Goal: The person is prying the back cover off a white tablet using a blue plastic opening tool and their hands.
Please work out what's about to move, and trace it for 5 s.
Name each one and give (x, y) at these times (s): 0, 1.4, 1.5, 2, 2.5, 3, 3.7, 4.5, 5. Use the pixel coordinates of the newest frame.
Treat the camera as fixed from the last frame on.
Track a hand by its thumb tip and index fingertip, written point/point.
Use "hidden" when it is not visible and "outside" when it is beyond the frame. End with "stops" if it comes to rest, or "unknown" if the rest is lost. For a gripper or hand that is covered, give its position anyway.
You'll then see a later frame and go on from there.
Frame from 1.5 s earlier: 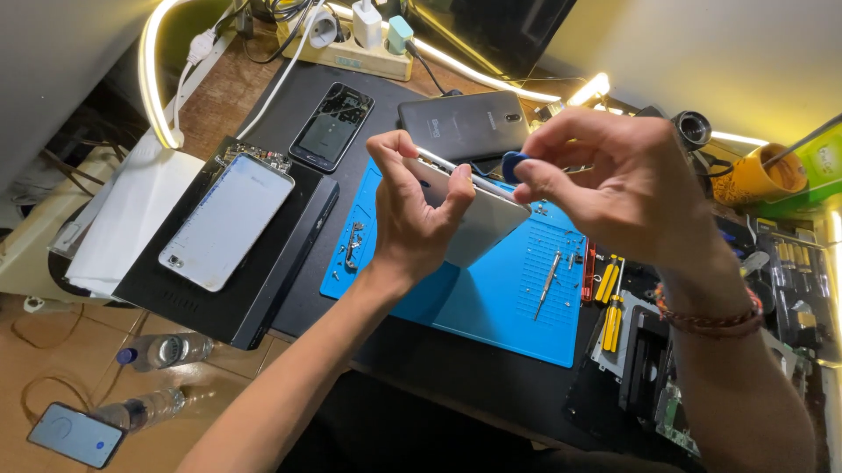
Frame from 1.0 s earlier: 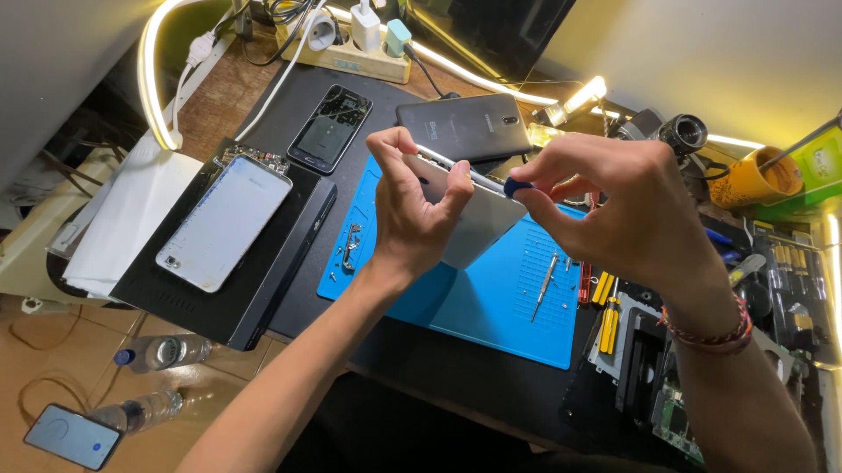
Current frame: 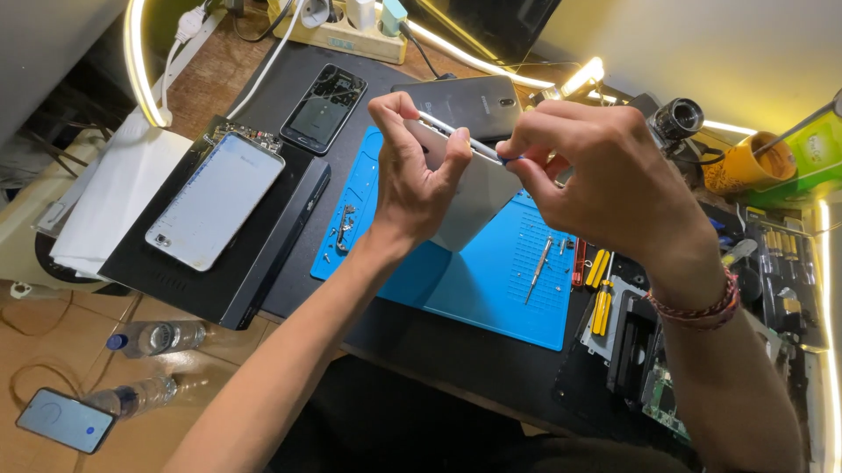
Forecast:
left hand: (460, 131)/(416, 125) (483, 138)/(421, 125) (482, 139)/(419, 124) (479, 141)/(418, 124) (476, 137)/(418, 124) (478, 134)/(418, 122) (476, 132)/(413, 115) (482, 138)/(423, 120) (486, 198)/(430, 127)
right hand: (510, 163)/(516, 164) (511, 171)/(512, 159) (510, 168)/(511, 159) (512, 172)/(514, 159) (511, 166)/(519, 164) (507, 163)/(516, 147) (472, 209)/(470, 224) (492, 173)/(475, 156) (487, 167)/(463, 165)

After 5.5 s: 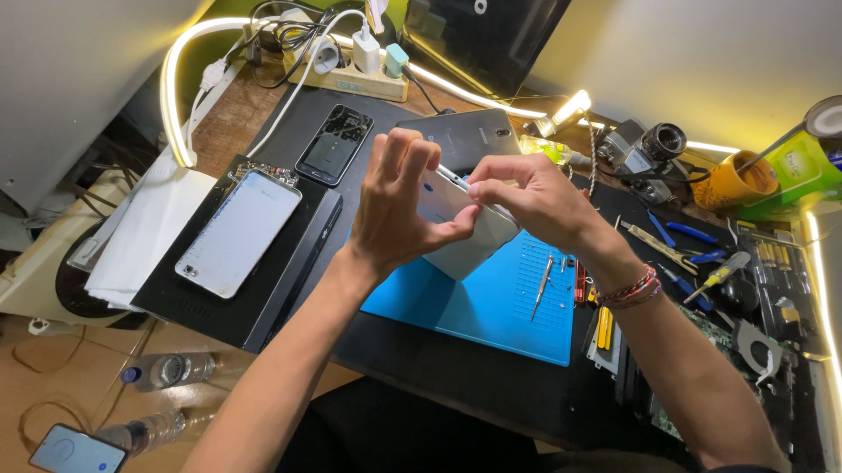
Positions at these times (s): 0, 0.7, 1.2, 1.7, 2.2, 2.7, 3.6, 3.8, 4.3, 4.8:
blue plastic opening pick: hidden hidden hidden hidden (511, 175) (515, 184) (506, 186) stops
left hand: (477, 206)/(434, 171) (491, 256)/(478, 172) (506, 240)/(482, 165) (499, 238)/(474, 173) (495, 232)/(472, 173) (513, 221)/(474, 175) (517, 216)/(465, 176) (519, 214)/(466, 175) (512, 213)/(465, 182) (517, 220)/(475, 186)
right hand: (473, 189)/(468, 206) (487, 176)/(482, 192) (493, 176)/(487, 190) (481, 178)/(482, 196) (519, 165)/(504, 168) (512, 185)/(514, 178) (502, 190)/(515, 183) (504, 187)/(512, 190) (512, 180)/(513, 198) (501, 187)/(515, 188)

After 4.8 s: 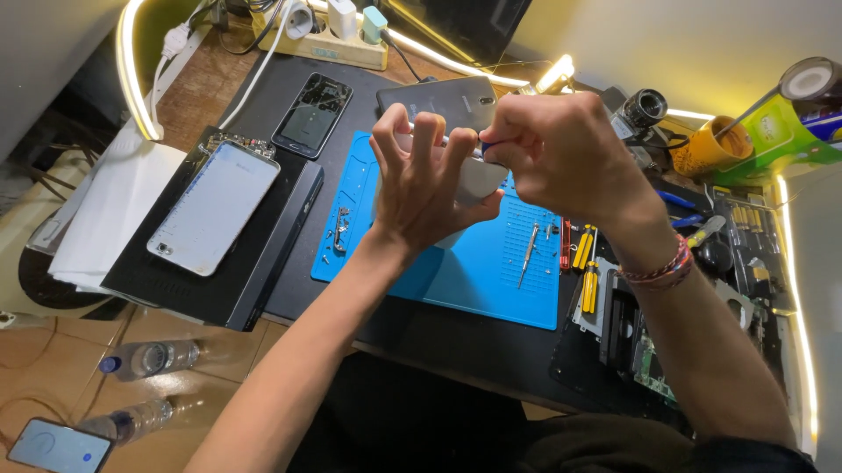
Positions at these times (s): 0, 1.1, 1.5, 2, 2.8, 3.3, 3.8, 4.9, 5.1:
left hand: (503, 183)/(459, 148) (498, 176)/(466, 153) (504, 184)/(459, 155) (498, 166)/(464, 151) (502, 187)/(464, 158) (499, 188)/(463, 160) (495, 186)/(466, 158) (495, 184)/(464, 158) (502, 187)/(472, 151)
right hand: (487, 148)/(501, 149) (486, 143)/(500, 141) (486, 160)/(507, 159) (502, 149)/(507, 176) (482, 155)/(489, 155) (477, 153)/(480, 142) (479, 156)/(485, 149) (471, 169)/(486, 154) (478, 166)/(492, 148)

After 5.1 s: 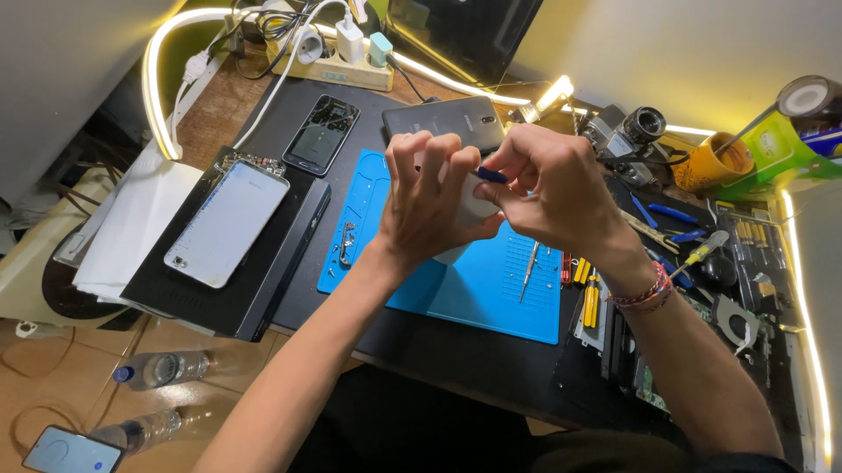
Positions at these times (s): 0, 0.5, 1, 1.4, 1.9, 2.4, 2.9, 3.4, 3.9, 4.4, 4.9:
blue plastic opening pick: (491, 175) (487, 172) (483, 164) (483, 165) (485, 173) (486, 170) (481, 173) (477, 176) (506, 174) (515, 183) (517, 181)
right hand: (476, 184)/(488, 167) (471, 185)/(482, 162) (484, 164)/(481, 154) (485, 165)/(477, 151) (484, 174)/(476, 166) (487, 169)/(478, 163) (483, 171)/(478, 162) (480, 175)/(471, 167) (504, 179)/(507, 163) (513, 192)/(522, 184) (515, 187)/(521, 175)

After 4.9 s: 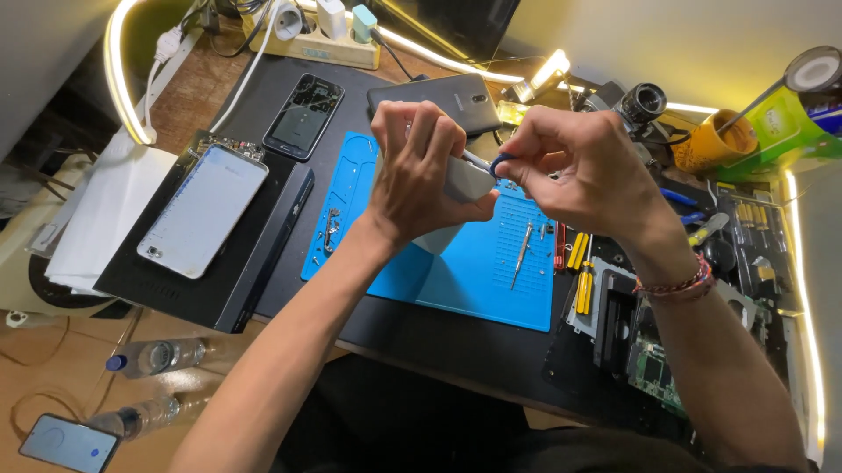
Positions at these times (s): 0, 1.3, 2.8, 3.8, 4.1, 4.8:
blue plastic opening pick: (500, 166) (495, 161) (512, 176) (511, 173) (524, 198) hidden
left hand: (497, 190)/(451, 153) (497, 174)/(465, 154) (495, 181)/(468, 154) (504, 187)/(465, 157) (490, 185)/(464, 164) (501, 201)/(471, 153)
right hand: (499, 172)/(505, 158) (502, 157)/(501, 169) (511, 178)/(518, 175) (505, 179)/(518, 169) (518, 198)/(517, 192) (492, 237)/(485, 221)

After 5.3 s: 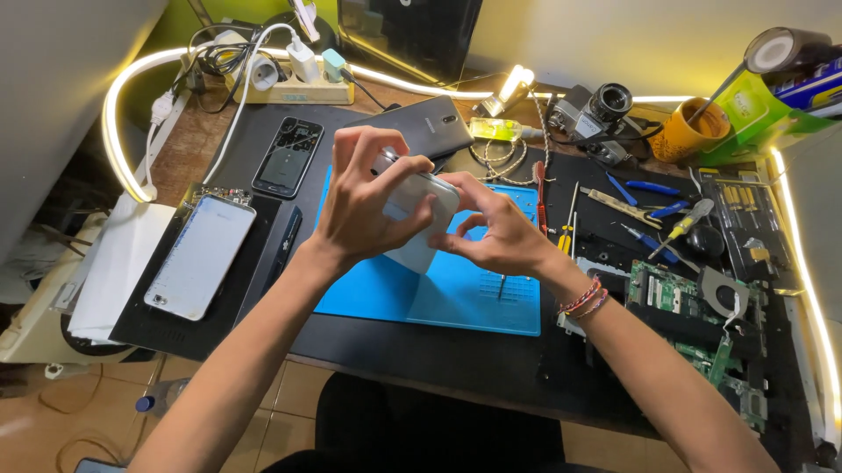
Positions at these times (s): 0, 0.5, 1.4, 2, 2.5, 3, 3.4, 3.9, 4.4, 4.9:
white tablet: (418, 213) (423, 196) (406, 235) (417, 250) (414, 252) (413, 246) (432, 266) (412, 241) (431, 268) (389, 264)
left hand: (430, 191)/(426, 168) (426, 211)/(385, 169) (422, 208)/(411, 215) (449, 209)/(435, 209) (446, 188)/(460, 172) (448, 191)/(462, 176) (478, 211)/(477, 185) (427, 183)/(430, 167) (458, 208)/(444, 187) (405, 221)/(383, 177)
right hand: (423, 241)/(423, 186) (455, 210)/(464, 199) (431, 232)/(445, 158) (425, 236)/(455, 180) (422, 222)/(446, 192) (441, 213)/(454, 190) (460, 245)/(470, 231) (461, 250)/(468, 231) (462, 241)/(467, 231) (458, 252)/(469, 231)

